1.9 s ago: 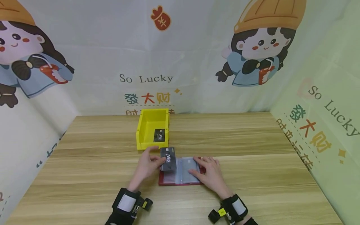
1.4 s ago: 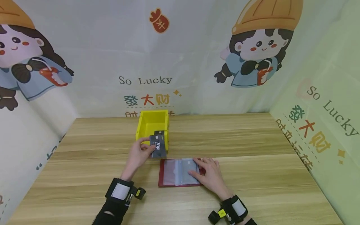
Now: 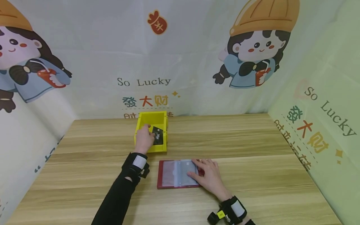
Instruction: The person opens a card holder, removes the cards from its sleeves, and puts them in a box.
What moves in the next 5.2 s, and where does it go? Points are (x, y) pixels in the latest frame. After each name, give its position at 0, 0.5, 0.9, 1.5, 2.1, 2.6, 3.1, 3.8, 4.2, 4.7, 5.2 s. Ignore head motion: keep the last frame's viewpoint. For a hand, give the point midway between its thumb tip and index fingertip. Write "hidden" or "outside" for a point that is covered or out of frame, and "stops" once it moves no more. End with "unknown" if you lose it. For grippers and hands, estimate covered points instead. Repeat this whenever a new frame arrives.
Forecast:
left hand: (150, 128) (155, 133) (156, 137) (156, 140) (154, 135) (164, 147) (174, 168) (174, 169) (174, 169) (174, 168) (173, 166)

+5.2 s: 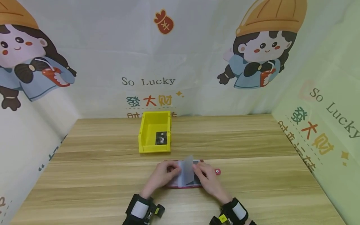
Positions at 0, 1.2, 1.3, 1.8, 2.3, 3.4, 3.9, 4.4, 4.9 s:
left hand: (177, 165) (167, 162) (166, 161) (166, 163) (177, 165) (182, 165) (180, 165) (178, 164) (180, 167)
right hand: (189, 167) (176, 174) (176, 174) (177, 173) (192, 162) stops

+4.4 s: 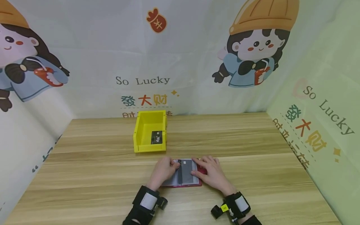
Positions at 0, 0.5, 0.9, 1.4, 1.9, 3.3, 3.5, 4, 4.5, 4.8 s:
plain black chip card: (186, 172) (184, 172) (182, 172) (180, 172) (176, 171) (161, 155) (158, 151) (154, 141) (154, 136) (154, 134)
left hand: (174, 163) (176, 166) (173, 166) (170, 165) (169, 163) (153, 149) (150, 145) (147, 138) (148, 133) (147, 131)

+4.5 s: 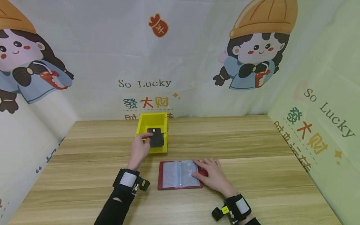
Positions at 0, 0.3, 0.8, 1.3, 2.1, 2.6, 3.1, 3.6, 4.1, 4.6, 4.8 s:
left hand: (149, 135) (149, 133) (151, 134) (153, 136) (154, 141) (158, 136) (171, 166) (173, 171) stops

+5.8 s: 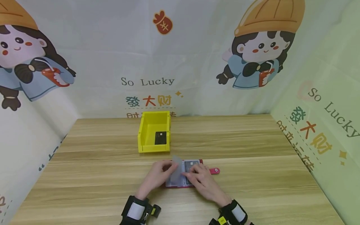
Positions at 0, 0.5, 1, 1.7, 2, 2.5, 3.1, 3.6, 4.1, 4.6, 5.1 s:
left hand: (174, 161) (167, 162) (165, 161) (175, 164) (179, 164) (179, 162) stops
right hand: (181, 170) (178, 173) (177, 173) (191, 163) stops

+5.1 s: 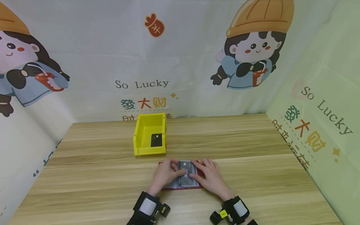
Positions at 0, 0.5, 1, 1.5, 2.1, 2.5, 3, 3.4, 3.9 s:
black VIP card: (186, 173) (185, 173) (181, 173) (176, 173) (169, 169) (161, 159) (154, 145) (151, 136) (154, 134)
left hand: (178, 163) (176, 163) (174, 164) (170, 164) (162, 160) (155, 152) (148, 138) (146, 130) (148, 128)

